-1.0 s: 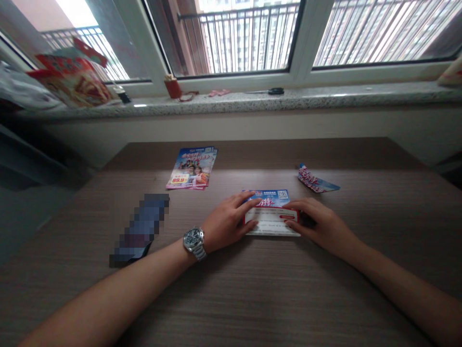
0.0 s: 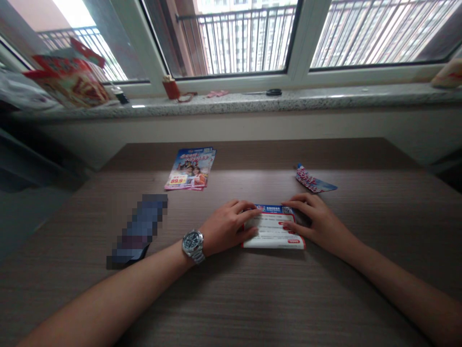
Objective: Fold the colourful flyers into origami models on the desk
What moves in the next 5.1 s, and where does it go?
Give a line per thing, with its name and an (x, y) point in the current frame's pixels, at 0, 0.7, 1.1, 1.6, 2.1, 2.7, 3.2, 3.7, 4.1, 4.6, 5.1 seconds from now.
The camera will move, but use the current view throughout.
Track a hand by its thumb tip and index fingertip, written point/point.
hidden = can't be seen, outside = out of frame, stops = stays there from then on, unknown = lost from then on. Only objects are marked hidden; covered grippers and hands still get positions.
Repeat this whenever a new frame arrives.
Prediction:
left hand: (256, 231)/(264, 213) (253, 218)/(255, 203) (252, 217)/(255, 202) (252, 217)/(254, 202) (252, 216)/(255, 201) (252, 216)/(254, 202) (252, 215)/(255, 202) (252, 215)/(255, 204) (252, 215)/(256, 211) (254, 214)/(262, 209) (265, 248)/(272, 229)

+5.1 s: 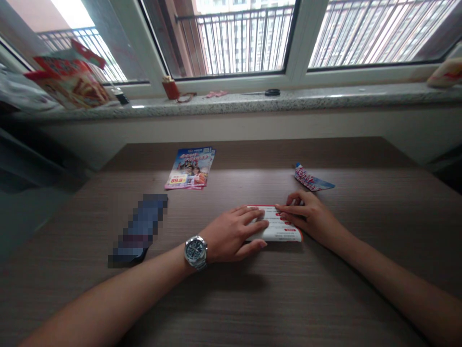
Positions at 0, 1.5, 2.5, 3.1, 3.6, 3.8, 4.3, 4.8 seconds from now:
left hand: (264, 245)/(271, 226) (263, 233)/(271, 227) (259, 242)/(269, 225) (250, 243)/(267, 224) (259, 245)/(267, 221) (260, 244)/(268, 219) (259, 240)/(269, 222) (259, 237)/(269, 220)
right hand: (284, 215)/(275, 209) (275, 233)/(269, 221) (282, 241)/(269, 219) (297, 242)/(278, 223) (292, 236)/(275, 221) (289, 235)/(273, 222) (288, 231)/(277, 226) (290, 217)/(285, 218)

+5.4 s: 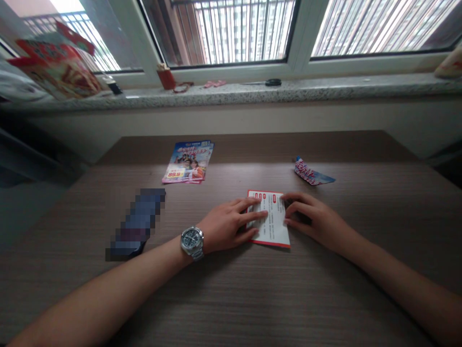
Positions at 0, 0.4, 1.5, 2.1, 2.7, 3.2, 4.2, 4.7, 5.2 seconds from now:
left hand: (256, 231)/(267, 215) (256, 231)/(267, 215) (256, 231)/(267, 216) (255, 232)/(267, 216) (255, 233)/(266, 216) (255, 233)/(266, 216) (255, 232)/(266, 215) (255, 231)/(264, 213) (260, 243)/(267, 219)
right hand: (288, 220)/(288, 220) (290, 238)/(291, 230) (286, 209)/(286, 210) (284, 195)/(285, 198) (285, 203)/(285, 202) (288, 224)/(288, 223) (291, 238)/(289, 239) (285, 229)/(274, 220) (286, 229)/(275, 218)

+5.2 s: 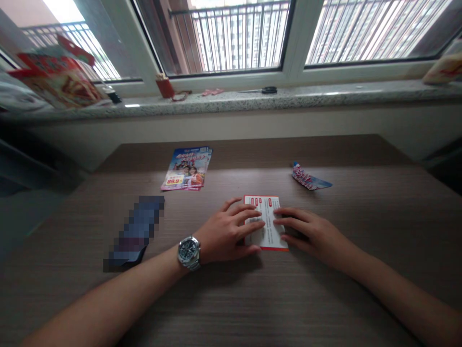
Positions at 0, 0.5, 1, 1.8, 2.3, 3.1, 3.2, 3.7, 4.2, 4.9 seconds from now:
left hand: (260, 251)/(267, 226) (260, 249)/(265, 230) (259, 246)/(264, 232) (254, 231)/(256, 231) (255, 228)/(258, 229) (255, 224)/(267, 214) (258, 231)/(268, 214) (259, 235)/(268, 218) (259, 239)/(269, 224) (260, 240)/(269, 222)
right hand: (285, 235)/(274, 225) (289, 250)/(275, 231) (289, 250)/(277, 233) (292, 237)/(281, 231) (290, 226)/(287, 228) (285, 219)/(286, 228) (285, 220)/(288, 229) (285, 221)/(278, 207) (283, 223)/(280, 216) (284, 220)/(283, 217)

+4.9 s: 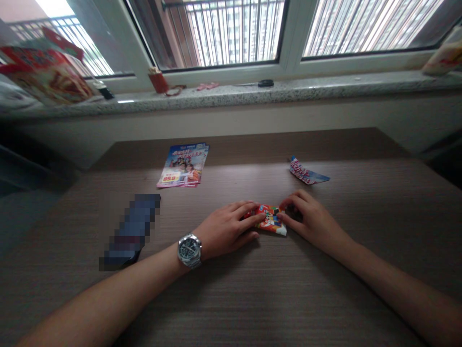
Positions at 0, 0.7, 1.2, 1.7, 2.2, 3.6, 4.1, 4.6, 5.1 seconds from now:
left hand: (258, 235)/(267, 217) (257, 239)/(268, 222) (258, 240)/(268, 222) (257, 239)/(268, 222) (258, 244)/(267, 222) (250, 241)/(268, 225) (252, 239)/(266, 225) (256, 241)/(267, 222) (260, 250)/(267, 233)
right hand: (282, 215)/(281, 212) (281, 214)/(282, 213) (280, 215)/(283, 213) (280, 215)/(283, 213) (280, 217)/(278, 209) (279, 232)/(267, 215) (280, 229)/(267, 216) (284, 229)/(268, 220) (284, 224)/(271, 215)

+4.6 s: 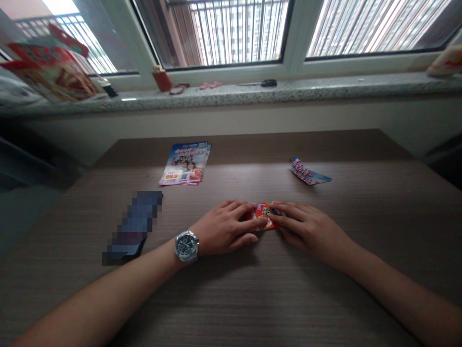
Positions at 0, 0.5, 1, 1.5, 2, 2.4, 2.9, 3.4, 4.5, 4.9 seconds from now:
colourful flyer with white and red back: (266, 216) (272, 218) (271, 225) stops
left hand: (256, 239)/(267, 221) (259, 248)/(267, 231) (256, 239)/(266, 217) (258, 242)/(270, 220) stops
right hand: (283, 228)/(267, 219) (284, 223)/(271, 214) (283, 227)/(268, 219) (284, 215)/(282, 215) (283, 223)/(283, 223) (285, 242)/(285, 241) (287, 223)/(284, 220) (283, 212)/(284, 215) (281, 202)/(283, 206) (282, 203)/(282, 204)

